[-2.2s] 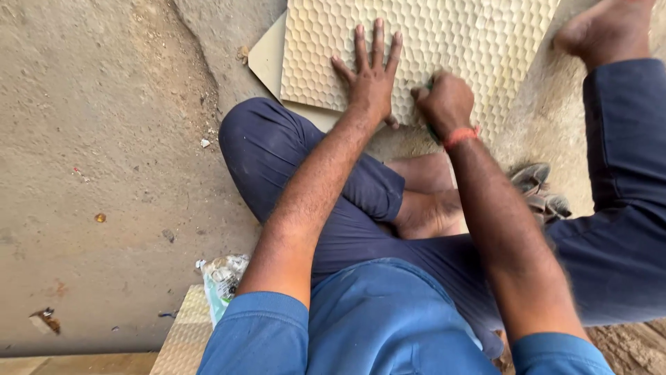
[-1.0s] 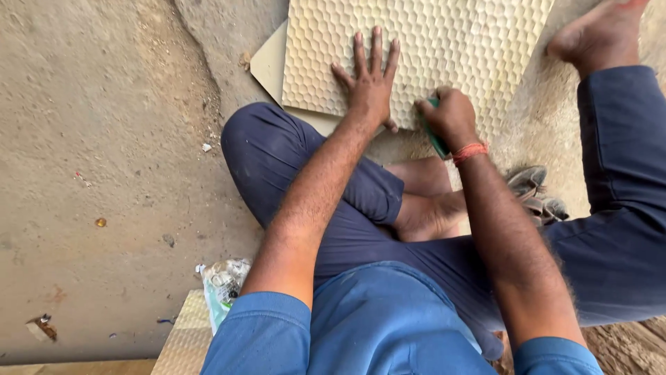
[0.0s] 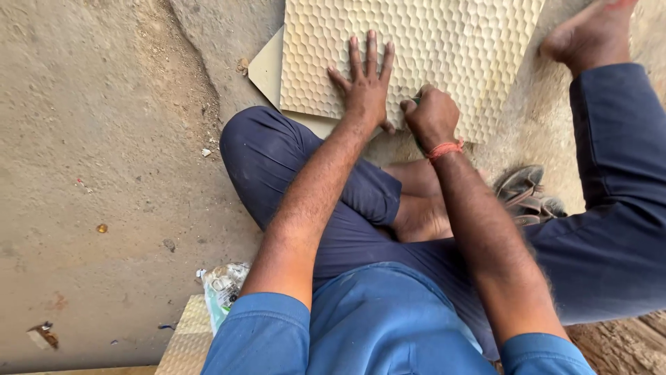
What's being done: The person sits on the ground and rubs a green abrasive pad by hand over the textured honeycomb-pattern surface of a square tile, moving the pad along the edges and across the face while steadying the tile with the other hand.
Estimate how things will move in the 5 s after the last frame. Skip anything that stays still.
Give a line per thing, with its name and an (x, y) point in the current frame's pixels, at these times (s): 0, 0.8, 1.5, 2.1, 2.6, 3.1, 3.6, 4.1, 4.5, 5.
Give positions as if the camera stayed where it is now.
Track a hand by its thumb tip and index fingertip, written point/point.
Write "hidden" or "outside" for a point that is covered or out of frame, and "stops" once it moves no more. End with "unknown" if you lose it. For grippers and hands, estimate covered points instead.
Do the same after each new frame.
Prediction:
green abrasive pad: (421, 118) (461, 101) (433, 112) (437, 125) (443, 123) (449, 119) (453, 116) (453, 120) (454, 112) (459, 122)
left hand: (391, 129)/(388, 42) (395, 129)/(391, 37) (394, 126)/(392, 35) (394, 125)/(395, 35) (398, 126)/(398, 37) (395, 130)/(400, 43) (395, 128)/(399, 43) (397, 134)/(400, 45) (399, 128)/(403, 42) (399, 129)/(402, 37)
right hand: (404, 104)/(420, 106) (459, 75)/(473, 73) (428, 121)/(431, 95) (424, 130)/(419, 96) (428, 133)/(424, 108) (425, 129)/(424, 112) (428, 124)/(428, 107) (428, 123)/(425, 103) (431, 122)/(430, 109) (442, 124)/(430, 104)

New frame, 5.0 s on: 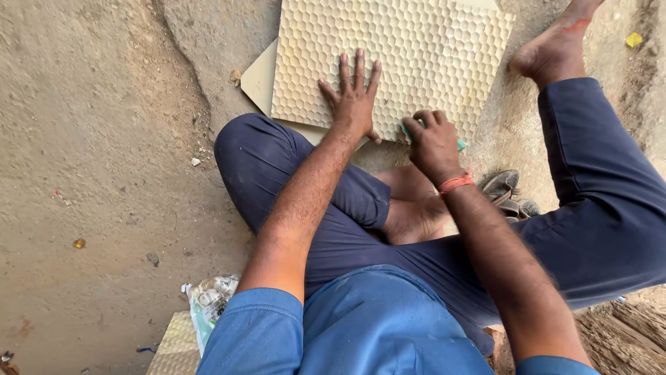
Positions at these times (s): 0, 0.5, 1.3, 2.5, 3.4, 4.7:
green abrasive pad: (432, 134) (429, 131) (431, 131) (423, 140) (450, 129) (405, 128)
left hand: (378, 143)/(377, 61) (376, 139)/(376, 60) (377, 140)/(375, 60) (375, 146)/(373, 64) (384, 141)/(382, 69) (429, 108)/(411, 109)
right hand: (417, 136)/(405, 120) (410, 138)/(401, 118) (412, 144)/(399, 133) (407, 147)/(393, 123) (440, 131)/(424, 114) (452, 117)/(449, 68)

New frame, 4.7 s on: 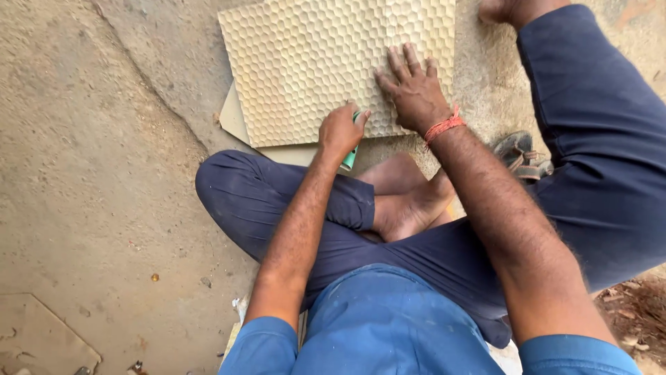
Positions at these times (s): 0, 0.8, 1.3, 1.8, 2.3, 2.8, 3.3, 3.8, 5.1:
green abrasive pad: (352, 139) (346, 125) (348, 137) (344, 130) (336, 122) (346, 131) (334, 118) (332, 97) (347, 126)
left hand: (369, 112)/(355, 117) (372, 114)/(355, 114) (369, 118)/(354, 114) (372, 118)/(358, 115) (370, 119)/(357, 113) (369, 115)/(353, 109) (364, 109)/(353, 104) (357, 91)/(355, 91) (368, 107)/(350, 100)
right hand: (400, 113)/(374, 67) (398, 117)/(373, 69) (394, 107)/(374, 71) (397, 110)/(372, 72) (396, 111)/(371, 74) (397, 105)/(371, 67) (397, 102)/(372, 63) stops

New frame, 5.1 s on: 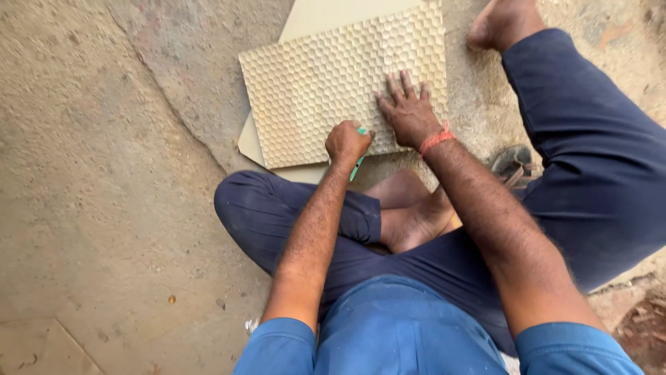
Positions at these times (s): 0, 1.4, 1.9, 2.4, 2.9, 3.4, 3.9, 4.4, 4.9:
left hand: (374, 132)/(357, 127) (375, 140)/(360, 134) (377, 140)/(363, 135) (380, 147)/(366, 144) (383, 148)/(370, 143) (380, 150)/(367, 142) (380, 155)/(367, 152) (379, 152)/(366, 145) (377, 145)/(362, 144)

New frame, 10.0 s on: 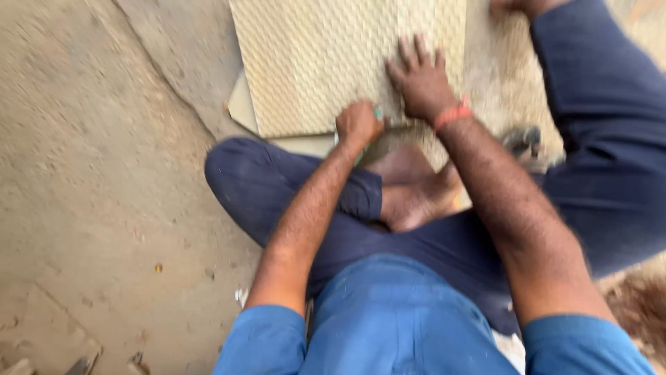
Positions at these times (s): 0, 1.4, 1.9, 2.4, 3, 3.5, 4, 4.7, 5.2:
green abrasive pad: (363, 131) (361, 116) (364, 118) (367, 118) (369, 119) (370, 135) (378, 110) (386, 103) (394, 100)
left hand: (386, 118)/(370, 114) (382, 97)/(367, 99) (389, 97)/(371, 95) (387, 97)/(368, 93) (386, 99)/(371, 97) (370, 105)/(366, 104) (367, 91)/(377, 98) (357, 119)/(323, 46) (353, 117)/(322, 45)
right hand: (410, 103)/(386, 59) (412, 91)/(386, 54) (418, 95)/(390, 54) (413, 94)/(389, 56) (414, 97)/(390, 54) (398, 107)/(397, 59) (383, 132)/(380, 100) (370, 111)/(361, 84) (379, 110)/(364, 89)

